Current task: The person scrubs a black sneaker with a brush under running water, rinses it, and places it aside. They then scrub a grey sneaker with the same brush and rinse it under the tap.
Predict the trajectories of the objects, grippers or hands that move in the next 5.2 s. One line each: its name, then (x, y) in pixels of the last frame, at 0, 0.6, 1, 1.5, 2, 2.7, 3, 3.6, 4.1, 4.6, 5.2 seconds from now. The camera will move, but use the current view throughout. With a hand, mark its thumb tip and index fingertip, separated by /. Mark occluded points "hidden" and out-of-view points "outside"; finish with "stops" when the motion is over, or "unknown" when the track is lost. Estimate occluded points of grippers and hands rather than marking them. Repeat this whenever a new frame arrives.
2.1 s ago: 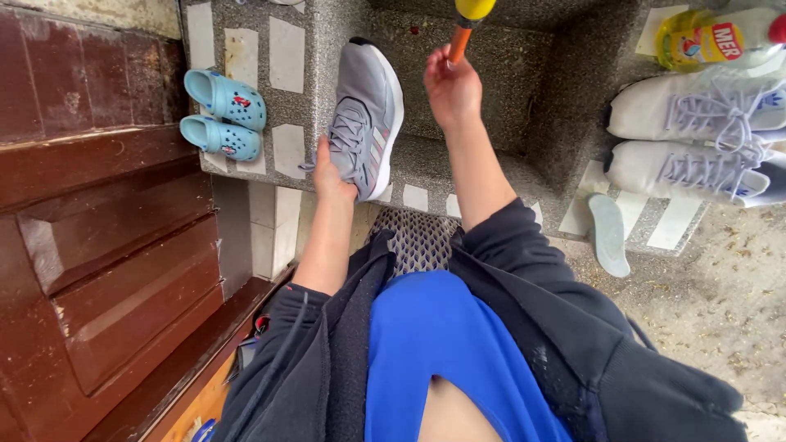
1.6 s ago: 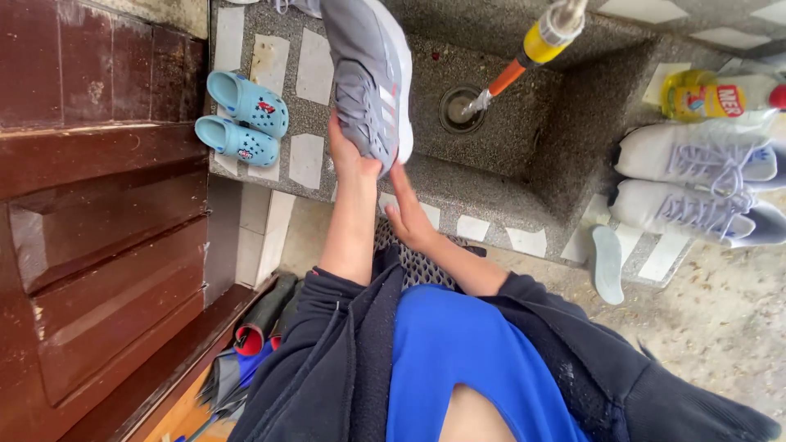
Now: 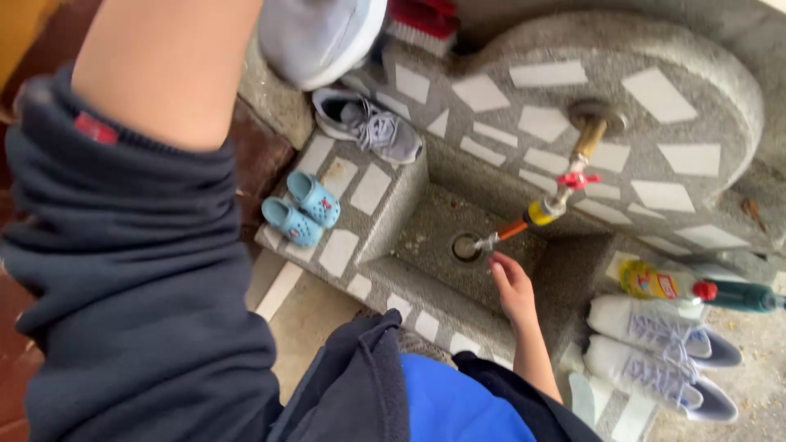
grey sneaker with white sole: (368, 126) (368, 126) (371, 137) (399, 234) (405, 248) (398, 281) (396, 279) (395, 268) (397, 267) (386, 255) (357, 273)
pale grey scrubbing brush: (582, 399) (582, 399) (582, 399) (582, 399) (529, 334) (389, 186) (391, 182) (427, 250) (438, 266) (451, 278) (409, 246)
right hand: (496, 266)/(495, 253) (475, 273)/(480, 266) (452, 271)/(458, 265) (551, 372)/(601, 379) (522, 333)/(546, 311) (378, 202)/(385, 180) (390, 199)/(395, 176) (410, 248)/(415, 226) (429, 266)/(436, 241) (436, 286)/(444, 263) (394, 256)/(399, 229)

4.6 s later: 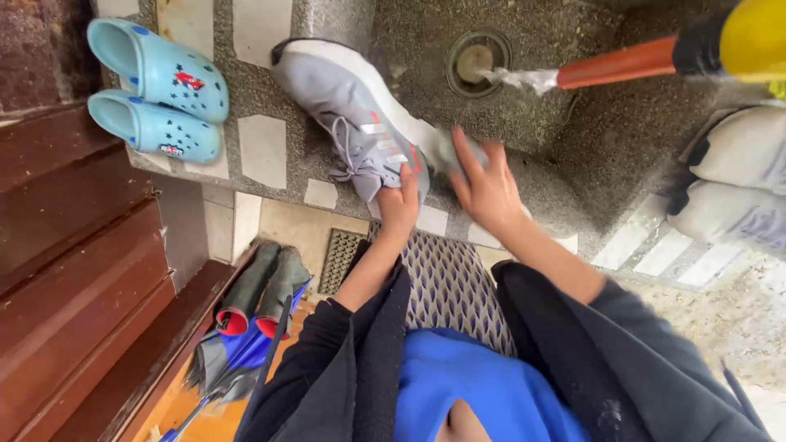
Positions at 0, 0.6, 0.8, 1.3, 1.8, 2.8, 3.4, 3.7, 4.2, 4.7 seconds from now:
grey sneaker with white sole: (356, 120) (322, 161) (340, 149) (362, 138) (375, 140) (413, 111) (408, 138) (373, 142) (410, 112) (425, 104)
pale grey scrubbing brush: (464, 162) (380, 124) (483, 172) (488, 127) (476, 177) (509, 88) (333, 138) (487, 127) (503, 108) (543, 149)
left hand: (405, 172)/(402, 163) (397, 178)/(397, 173) (406, 188)/(402, 184) (425, 133)/(417, 133) (418, 134)/(433, 143) (403, 122)/(399, 118) (301, 164)/(311, 146) (306, 160)/(318, 144) (423, 119)/(419, 113) (424, 108)/(411, 100)
right hand: (441, 172)/(448, 132) (362, 140)/(355, 92) (463, 174)/(463, 136) (474, 147)/(489, 107) (467, 192)/(488, 152) (475, 119)/(495, 78) (324, 156)/(311, 105) (455, 127)/(466, 80) (468, 138)/(498, 91) (515, 149)/(551, 108)

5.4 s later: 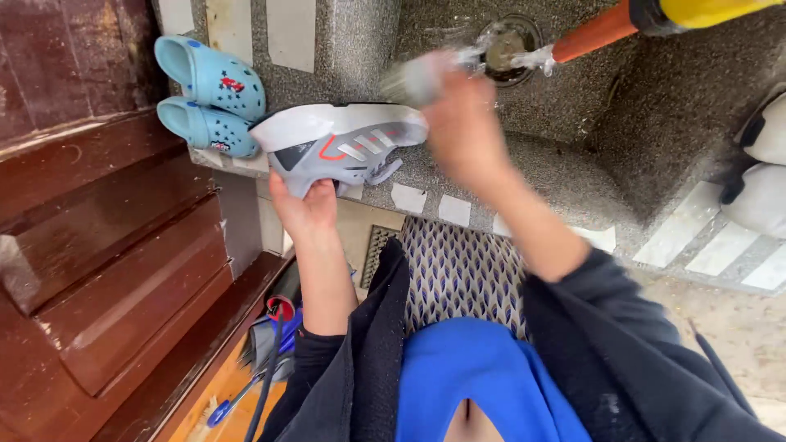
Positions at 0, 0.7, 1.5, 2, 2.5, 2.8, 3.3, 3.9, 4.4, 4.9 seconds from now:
grey sneaker with white sole: (340, 144) (342, 160) (367, 159) (384, 162) (384, 148) (357, 126) (369, 99) (348, 140) (369, 153) (335, 177)
pale grey scrubbing brush: (430, 83) (526, 103) (442, 125) (505, 145) (502, 135) (452, 140) (378, 151) (530, 100) (525, 157) (456, 120)
left hand: (279, 164)/(288, 149) (359, 179)/(339, 162) (401, 182)/(396, 169) (415, 156)/(392, 161) (401, 159)/(385, 159) (330, 147)/(346, 143) (300, 147)/(341, 120) (342, 180)/(328, 172) (381, 176)/(378, 162) (317, 187)/(309, 175)
right hand: (430, 104)/(422, 89) (534, 81)/(521, 92) (405, 130)/(400, 103) (453, 134)/(463, 100) (462, 128)/(474, 91) (451, 130)/(458, 107) (356, 141)/(341, 104) (546, 52)/(549, 42) (475, 156)/(477, 124) (456, 132)/(463, 96)

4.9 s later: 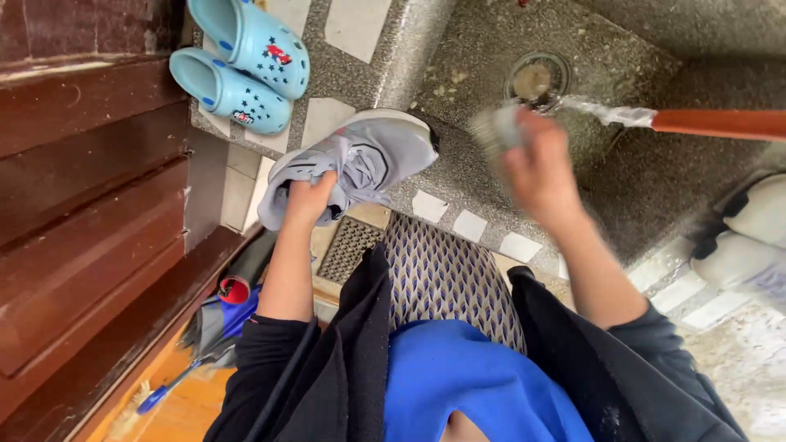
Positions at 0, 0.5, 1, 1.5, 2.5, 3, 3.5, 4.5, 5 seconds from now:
grey sneaker with white sole: (352, 166) (352, 155) (347, 160) (342, 164) (424, 162) (421, 96) (402, 38) (379, 108) (500, 146)
pale grey scrubbing brush: (506, 138) (436, 118) (429, 117) (416, 117) (386, 164) (621, 136) (516, 166) (442, 98) (670, 289)
left hand: (334, 173)/(323, 158) (350, 161)/(339, 141) (355, 166)/(345, 145) (357, 172)/(348, 151) (398, 202)/(395, 177) (371, 141)/(389, 116) (398, 109)/(437, 106) (449, 187)/(438, 194) (503, 156)/(484, 160)
right hand: (504, 149)/(518, 116) (406, 131)/(397, 92) (391, 128)/(382, 86) (379, 131)/(370, 91) (366, 179)/(365, 137) (669, 115)/(625, 108) (487, 153)/(509, 110) (423, 120)/(443, 74) (644, 280)/(688, 262)

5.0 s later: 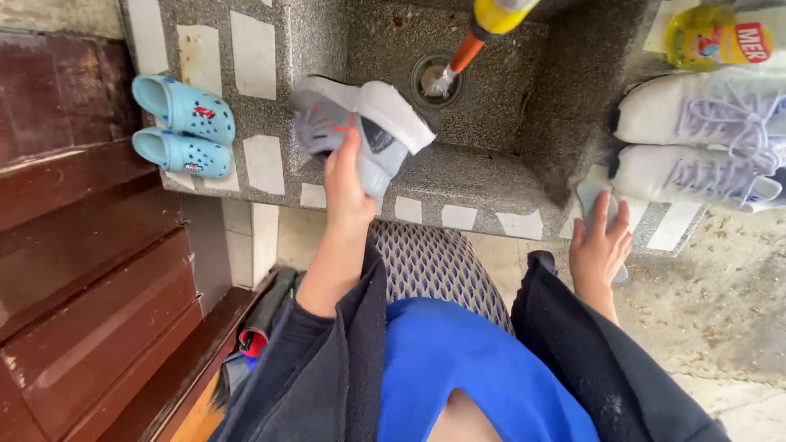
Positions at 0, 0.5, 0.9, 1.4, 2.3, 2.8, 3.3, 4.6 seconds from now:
grey sneaker with white sole: (362, 129) (414, 117) (394, 142) (393, 194) (371, 115) (274, 150) (343, 160) (308, 198)
pale grey scrubbing brush: (599, 223) (622, 242) (622, 242) (622, 242) (622, 242) (622, 242) (622, 242) (349, 129)
left hand: (357, 133)/(363, 145) (424, 94)/(420, 106) (408, 167)/(408, 169) (393, 217)/(380, 223) (338, 126)/(352, 117) (261, 257)/(265, 187) (336, 181)/(335, 177) (319, 190)/(318, 192)
right hand: (576, 223)/(602, 194) (580, 213)/(632, 191) (479, 62)/(450, 60) (366, 111)/(377, 98) (415, 157)/(415, 139) (381, 116)/(342, 149) (452, 127)/(449, 126) (350, 136)/(355, 87)

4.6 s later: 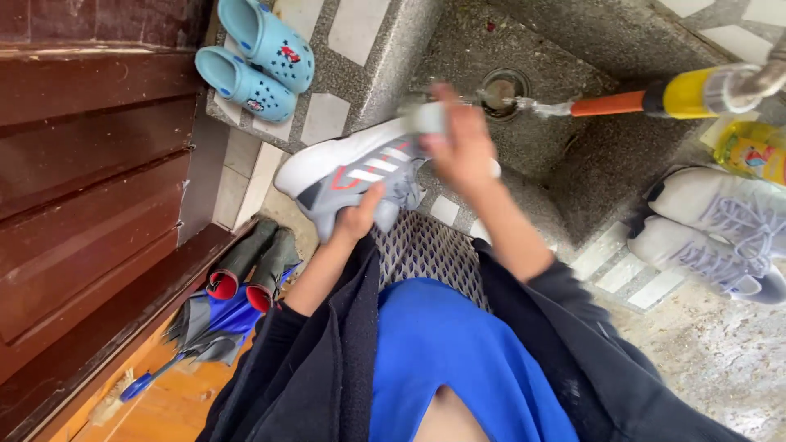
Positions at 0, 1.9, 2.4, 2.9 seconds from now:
pale grey scrubbing brush: (442, 133) (525, 185) (520, 172) (504, 195)
right hand: (433, 137)/(454, 92) (523, 174)/(537, 168) (518, 161)/(530, 157) (499, 174)/(511, 167)

